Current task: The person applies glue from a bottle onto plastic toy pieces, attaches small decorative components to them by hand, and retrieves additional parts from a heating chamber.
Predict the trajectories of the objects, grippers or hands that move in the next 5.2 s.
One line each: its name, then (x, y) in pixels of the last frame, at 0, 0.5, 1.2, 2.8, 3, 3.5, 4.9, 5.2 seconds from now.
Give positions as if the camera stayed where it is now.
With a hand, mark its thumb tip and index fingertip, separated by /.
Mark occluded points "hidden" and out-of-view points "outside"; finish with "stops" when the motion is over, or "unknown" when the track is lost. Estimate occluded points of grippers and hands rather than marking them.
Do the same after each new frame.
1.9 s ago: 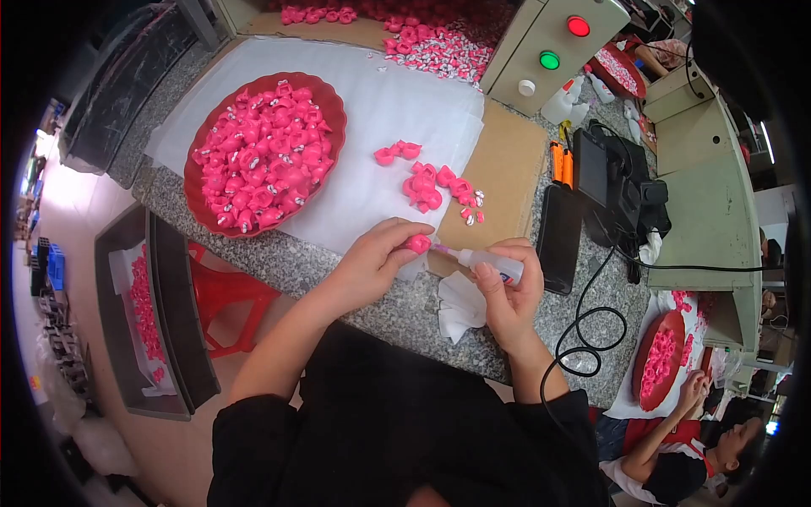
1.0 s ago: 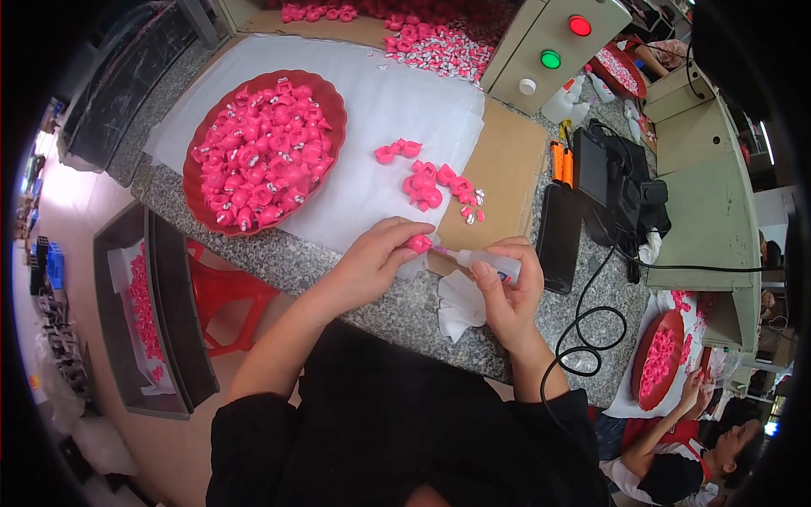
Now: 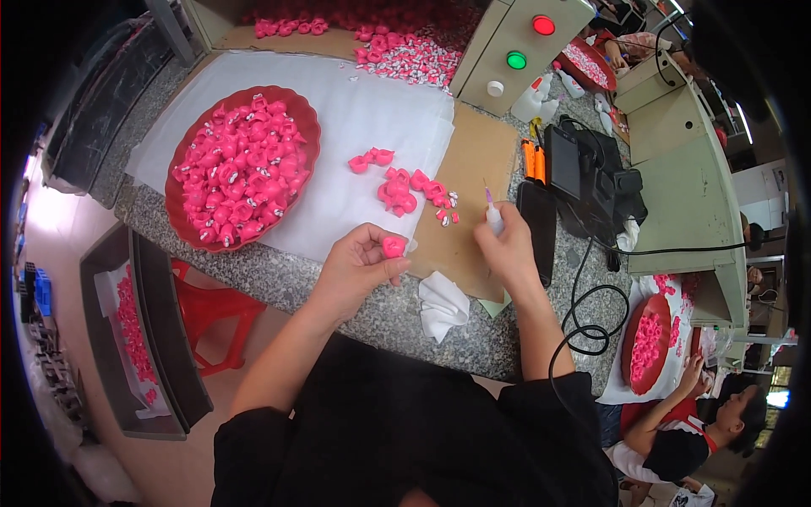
small glue bottle with purple nozzle: (495, 221) (469, 218) (463, 265) (449, 271) (449, 273) (450, 273) (461, 261) (461, 263)
pink plastic toy piece: (394, 247) (397, 249) (411, 257) (413, 263) (415, 264) (421, 259) hidden hidden
tiny white and pink decoration: (455, 218) (455, 218) (435, 256) (422, 265) hidden hidden hidden hidden
left hand: (407, 267)/(397, 250) (406, 262)/(395, 245) (412, 265)/(412, 248) (419, 272)/(427, 261) (418, 270)/(432, 256) (426, 265)/(435, 262) (389, 205)/(372, 179) (408, 199)/(387, 185)
right hand: (481, 225)/(484, 218) (459, 224)/(471, 222) (444, 256)/(440, 256) (432, 265)/(421, 261) (430, 268)/(419, 263) (437, 262)/(423, 264) (474, 239)/(445, 231) (473, 241)/(451, 237)

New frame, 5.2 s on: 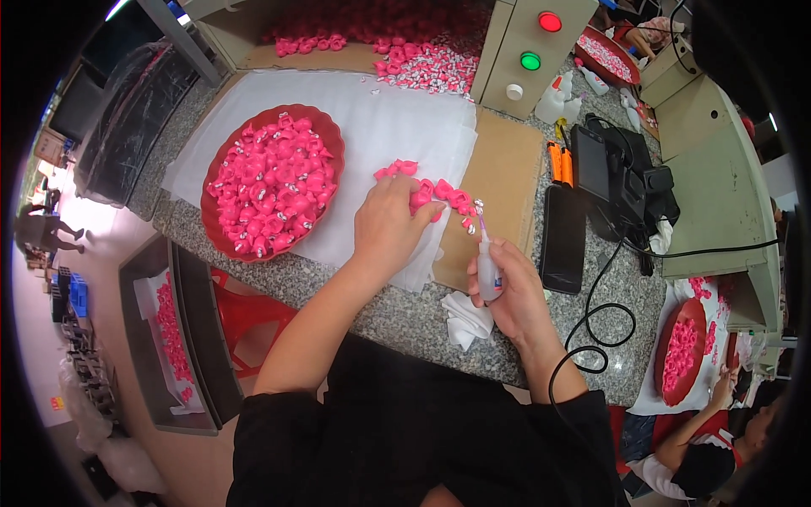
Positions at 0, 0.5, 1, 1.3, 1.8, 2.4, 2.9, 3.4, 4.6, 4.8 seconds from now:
small glue bottle with purple nozzle: (488, 270) (512, 245) (493, 270) (486, 275) (485, 277) hidden hidden (489, 270) (509, 244) (519, 241)
pink plastic toy piece: (422, 198) (414, 239) (417, 253) (417, 254) (418, 254) (417, 254) (419, 253) (421, 256) (413, 250) (409, 249)
left hand: (436, 207)/(414, 194) (419, 249)/(423, 229) (429, 264)/(419, 250) (427, 265)/(420, 251) (427, 265)/(420, 251) (426, 267)/(422, 248) (419, 264)/(426, 245) (419, 265)/(435, 247) (422, 266)/(422, 246) (427, 264)/(415, 252)
right hand: (499, 247)/(478, 244) (516, 243)/(511, 229) (482, 273)/(493, 260) (473, 281)/(488, 266) (470, 283)/(488, 269) unknown

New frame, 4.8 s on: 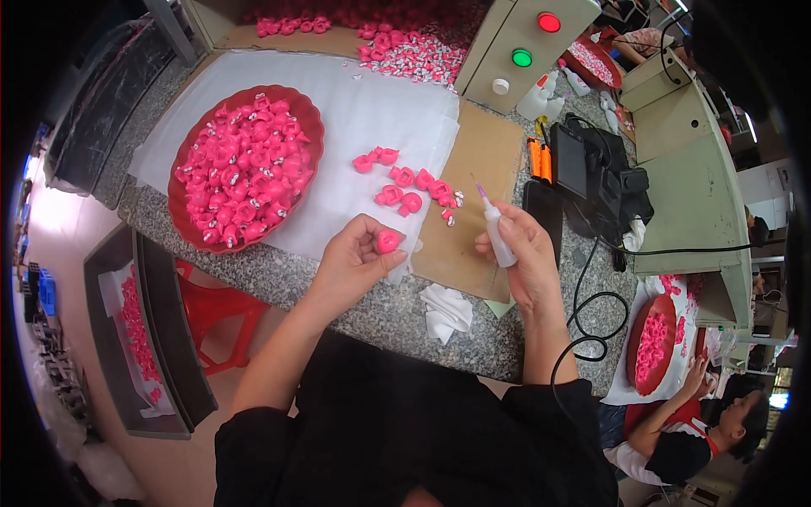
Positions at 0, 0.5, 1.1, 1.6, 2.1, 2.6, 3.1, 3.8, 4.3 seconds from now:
small glue bottle with purple nozzle: (499, 236) (466, 219) (493, 228) (462, 268) (456, 271) (453, 271) (452, 275) (461, 270) (461, 261)
pink plastic toy piece: (387, 241) (393, 244) (401, 249) (411, 257) (413, 261) (413, 261) (417, 259) (403, 249) hidden
tiny white and pink decoration: (446, 213) (452, 218) (458, 224) (429, 257) (422, 262) (423, 263) hidden hidden hidden
left hand: (405, 257)/(392, 244) (398, 257)/(394, 244) (409, 265)/(400, 254) (408, 262)/(415, 242) (414, 267)/(421, 249) (411, 264)/(419, 250) (426, 263)/(435, 260) (399, 258)/(420, 247) (275, 181)/(253, 153)
right hand: (500, 224)/(498, 213) (454, 223)/(455, 212) (458, 234)/(458, 231) (441, 258)/(435, 258) (431, 264)/(429, 263) (433, 268)/(425, 257) (432, 268)/(425, 260) (453, 246)/(438, 257) (464, 244)/(450, 240)

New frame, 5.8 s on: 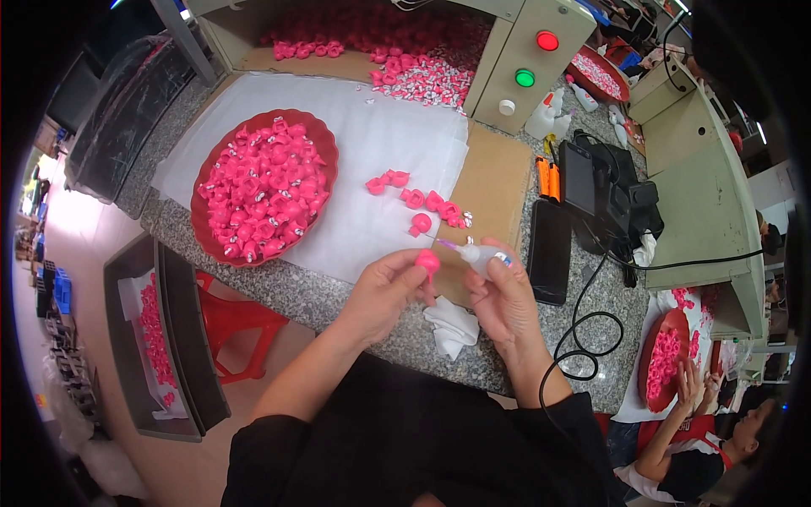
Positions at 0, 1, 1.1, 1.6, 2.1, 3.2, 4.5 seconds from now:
small glue bottle with purple nozzle: (487, 259) (476, 287) (476, 286) (480, 284) (485, 282) stops
pink plastic toy piece: (427, 262) (412, 259) (412, 260) (412, 261) (412, 261) (414, 268) (410, 271)
left hand: (431, 282)/(441, 265) (421, 270)/(418, 252) (421, 270)/(418, 252) (421, 272)/(419, 252) (414, 275)/(422, 252) (414, 278)/(429, 250) (405, 278)/(425, 266)
right hand: (493, 262)/(485, 243) (464, 292)/(482, 273) (463, 292)/(480, 275) (467, 291)/(485, 273) (474, 288)/(489, 271) (471, 285)/(486, 268) (476, 280)/(488, 266)

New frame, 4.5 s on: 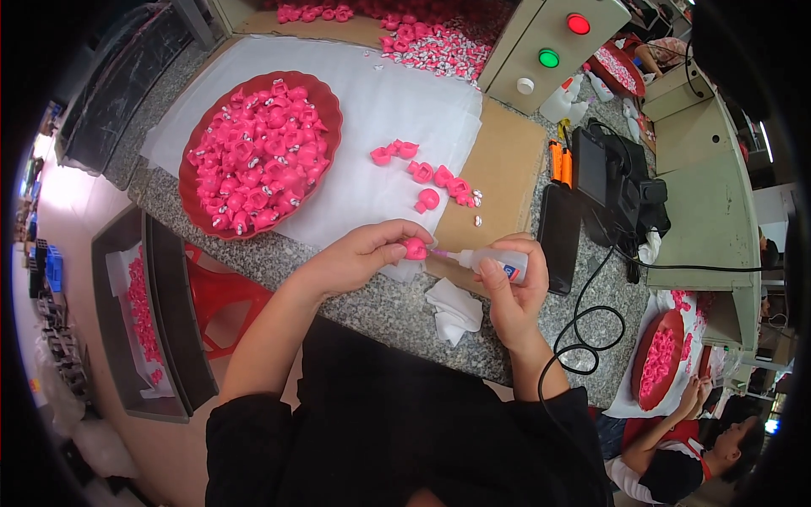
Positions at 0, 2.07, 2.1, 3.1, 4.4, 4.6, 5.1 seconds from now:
small glue bottle with purple nozzle: (494, 262) (498, 216) (499, 215) (473, 268) (456, 282) (456, 283) (461, 277)
pink plastic toy piece: (413, 248) (413, 249) (413, 248) (422, 257) (424, 263) (427, 266) (425, 259)
tiny white and pink decoration: (478, 221) (474, 221) (475, 221) (437, 257) (432, 268) (434, 271) hidden
left hand: (408, 256)/(429, 244) (418, 264)/(409, 256) (417, 264)/(408, 256) (429, 265)/(435, 244) (435, 272)/(447, 263) (439, 275)/(447, 270) (438, 263)/(444, 250)
right hand: (485, 263)/(498, 249) (487, 228)/(480, 214) (487, 227)/(481, 213) (443, 265)/(443, 261) (438, 271)/(431, 265) (440, 272)/(432, 268) (444, 260)/(436, 259)

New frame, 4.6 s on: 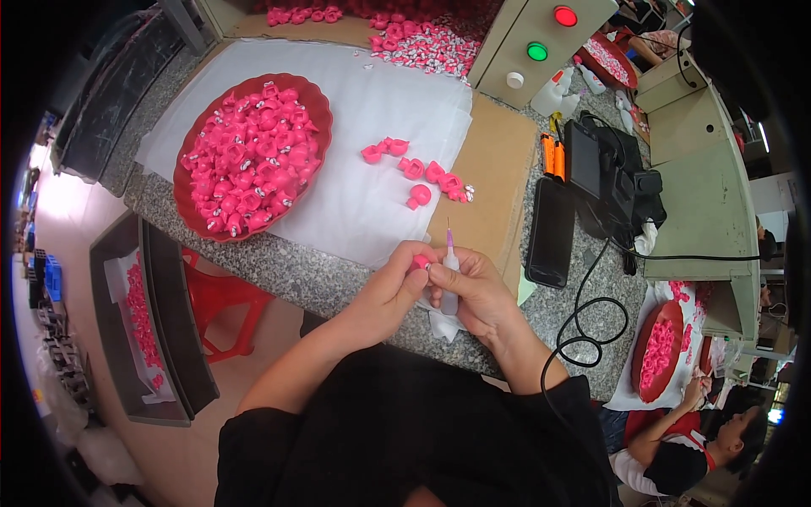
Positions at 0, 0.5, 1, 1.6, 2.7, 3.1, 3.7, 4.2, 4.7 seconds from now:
small glue bottle with purple nozzle: (450, 279) (454, 273) (486, 190) (511, 222) (508, 234) (487, 258) (472, 268) stops
pink plastic toy piece: (419, 262) (418, 256) (384, 234) hidden hidden hidden hidden hidden hidden
pink plastic toy piece: (419, 195) (419, 195) (419, 195) (419, 195) (423, 247) (402, 236) stops
small bunch of white and pink decorations: (469, 193) (469, 193) (469, 191) (472, 230) stops
left hand: (432, 271)/(440, 266) (430, 260)/(437, 246) (375, 236)/(399, 230) (401, 201)/(394, 187) (433, 265)/(429, 243) (413, 249)/(404, 234) unknown
right hand: (433, 268)/(425, 265) (437, 256)/(429, 255) (465, 198)/(475, 181) (488, 215)/(487, 215) (519, 235)/(507, 220) (482, 263)/(489, 247) (458, 274)/(479, 257) stops

